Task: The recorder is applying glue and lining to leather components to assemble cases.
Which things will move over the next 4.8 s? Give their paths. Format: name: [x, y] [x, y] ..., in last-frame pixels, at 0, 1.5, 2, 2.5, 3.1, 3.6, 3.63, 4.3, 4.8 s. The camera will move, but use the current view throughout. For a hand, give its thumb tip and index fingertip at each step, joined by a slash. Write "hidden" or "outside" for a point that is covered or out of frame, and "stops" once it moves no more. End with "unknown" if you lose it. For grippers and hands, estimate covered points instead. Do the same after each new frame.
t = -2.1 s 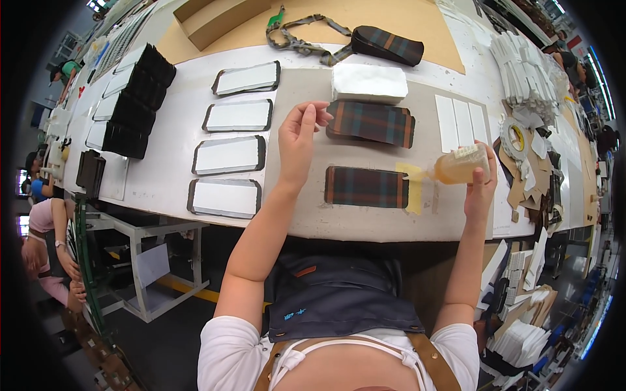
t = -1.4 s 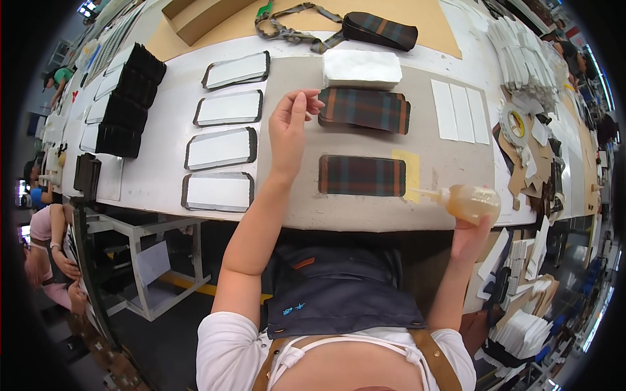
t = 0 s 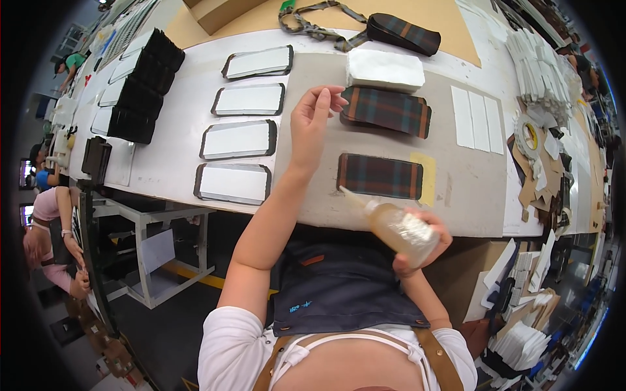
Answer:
glue squeeze bottle: [401, 230] [501, 206] stops
thin white lining sheet: [377, 119] [377, 62] [412, 63] [414, 126] [411, 186] [397, 172] [396, 172] [377, 177] [377, 177]
left hand: [326, 91]/[341, 90] [351, 108]/[354, 92] [375, 102]/[374, 75] [409, 133]/[421, 126] [402, 185]/[413, 183] [368, 178]/[363, 175] [366, 176]/[360, 175] [347, 182]/[335, 175] [347, 182]/[337, 172]
right hand: [402, 257]/[441, 223] [388, 55]/[388, 60] [445, 51]/[439, 54] [423, 158]/[425, 138] [446, 180]/[440, 157] [430, 181]/[429, 181] [428, 181]/[428, 183] [402, 189]/[419, 187] [402, 189]/[419, 186]

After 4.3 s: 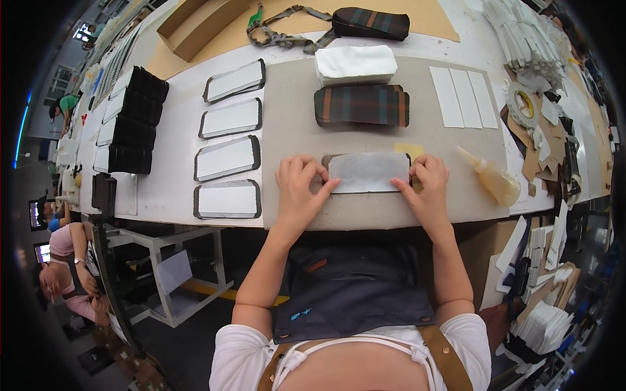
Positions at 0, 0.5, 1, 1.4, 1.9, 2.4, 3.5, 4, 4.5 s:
thin white lining sheet: [368, 173] [368, 173] [366, 174] [369, 173] [368, 172] [363, 187] stops
white stiffener strip: [446, 97] [446, 97] [446, 97] [446, 97] [450, 88] [378, 163] [365, 171] stops
left hand: [336, 183]/[323, 178] [336, 183]/[324, 175] [336, 181]/[346, 165] [313, 177]/[332, 158] [317, 178]/[326, 163] [337, 164]/[331, 138] [317, 178]/[317, 165] [326, 183]/[325, 167] [327, 185]/[327, 168]
right hand: [393, 181]/[411, 177] [393, 182]/[410, 176] [398, 179]/[393, 164] [416, 173]/[412, 157] [460, 121]/[456, 117] [432, 171]/[430, 167] [386, 191]/[386, 155] [386, 191]/[384, 156] [397, 175]/[399, 152]

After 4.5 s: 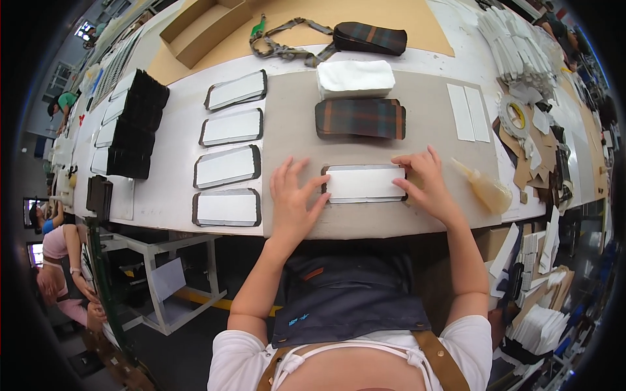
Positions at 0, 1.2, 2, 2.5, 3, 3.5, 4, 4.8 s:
plaid leather panel: [364, 184] [364, 182] [365, 184] [367, 183] [366, 187] [266, 138] [232, 129] [232, 129]
thin white lining sheet: [364, 198] [366, 197] [365, 197] [369, 196] [367, 189] [268, 141] [239, 139] hidden
white stiffener strip: [365, 183] [364, 176] [365, 183] [367, 183] [366, 186] [266, 138] [232, 129] [232, 129]
plaid leather panel: [360, 118] [360, 118] [360, 118] [360, 118] [360, 118] [360, 117] [359, 116] [368, 183]
left hand: [326, 195]/[326, 179] [364, 215]/[364, 179] [339, 207]/[337, 182] [332, 198]/[331, 181] [327, 184]/[315, 162] [229, 138]/[227, 134] [201, 128]/[196, 121] [322, 199]/[325, 180]
right hand: [394, 186]/[396, 164] [380, 205]/[377, 181] [408, 170]/[408, 165] [398, 166]/[403, 161] [403, 183]/[408, 176] [390, 136]/[392, 125] [390, 133]/[392, 126] [397, 203]/[392, 195]

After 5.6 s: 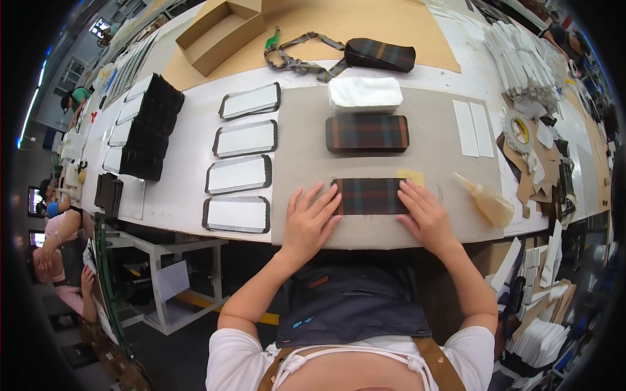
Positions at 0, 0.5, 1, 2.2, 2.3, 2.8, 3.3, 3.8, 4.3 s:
glue squeeze bottle: [491, 205] [491, 205] [500, 207] [451, 209] [451, 210] [441, 214] [391, 215] [361, 193] [367, 165]
left hand: [337, 218]/[339, 197] [404, 244]/[398, 199] [415, 274]/[426, 252] [305, 168]/[312, 161] stops
right hand: [399, 219]/[401, 198] [483, 204]/[502, 183] [505, 216]/[514, 201] [458, 220]/[481, 200] [457, 222]/[480, 201] [447, 227]/[473, 205] [394, 235]/[429, 206] [388, 220]/[417, 176] [403, 170]/[412, 129]

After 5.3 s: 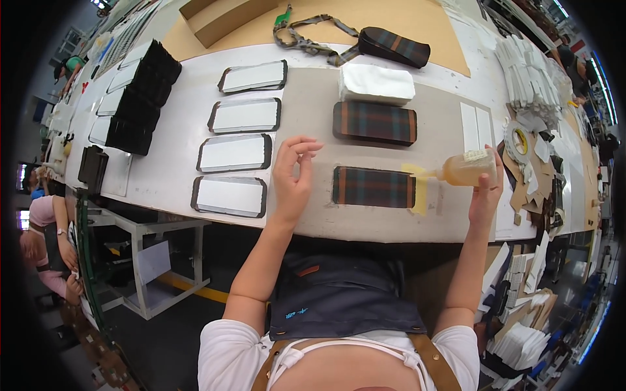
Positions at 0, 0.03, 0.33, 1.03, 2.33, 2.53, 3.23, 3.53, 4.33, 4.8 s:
glue squeeze bottle: [466, 168] [466, 168] [467, 181] [456, 242] [498, 205] [494, 205] [504, 212] stops
thin white lining sheet: hidden hidden hidden hidden hidden hidden [365, 78] [366, 72] [396, 116] [396, 151]
left hand: [308, 152]/[318, 146] [308, 152]/[318, 146] [307, 153]/[318, 146] [307, 152]/[316, 146] [309, 152]/[319, 147] [311, 154]/[322, 145] [353, 121]/[361, 102] [355, 106]/[363, 83] [400, 120]/[403, 119] [372, 145]/[382, 144]
right hand: [488, 173]/[491, 148] [486, 174]/[490, 148] [484, 186]/[489, 157] [461, 258]/[479, 239] [507, 226]/[509, 216] [510, 215]/[519, 212] [363, 85]/[369, 81] [379, 70]/[381, 72] [409, 139]/[416, 133] [420, 173]/[412, 163]

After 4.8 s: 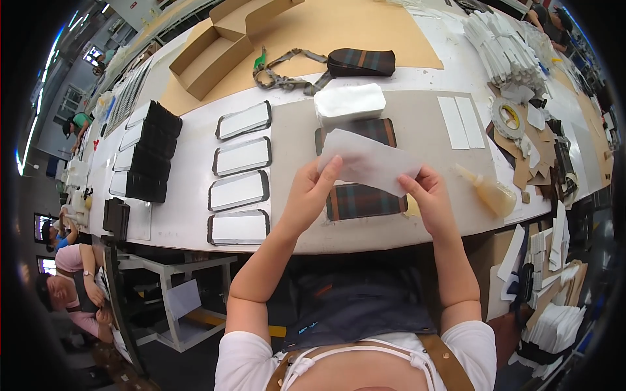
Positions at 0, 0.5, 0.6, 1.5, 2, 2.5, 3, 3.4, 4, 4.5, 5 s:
thin white lining sheet: [370, 162] [366, 199] stops
white stiffener strip: [453, 123] [453, 123] [453, 123] [453, 123] [453, 123] [453, 123] [452, 111] [426, 126] [417, 124] [421, 119] [417, 115]
white stiffener strip: [469, 122] [469, 122] [469, 122] [469, 122] [469, 122] [469, 122] [464, 106] [447, 162] [387, 171] [395, 167] [411, 180]
left hand: [342, 163]/[355, 159] [340, 210]/[327, 210] [340, 212]/[327, 211] [343, 209]/[342, 185] [333, 207]/[344, 191] [377, 230]/[375, 202] [406, 234]/[401, 198] [392, 207]/[383, 178] [387, 190]/[383, 159] [400, 179]/[389, 153] [411, 188]/[397, 158]
right hand: [400, 177]/[392, 170] [394, 202]/[408, 202] [393, 203]/[408, 201] [395, 202]/[393, 182] [402, 201]/[396, 188] [464, 143]/[461, 139] [462, 138]/[462, 138] [459, 135]/[459, 133] [469, 146]/[466, 140] [429, 152]/[429, 133] [438, 167]/[401, 163]

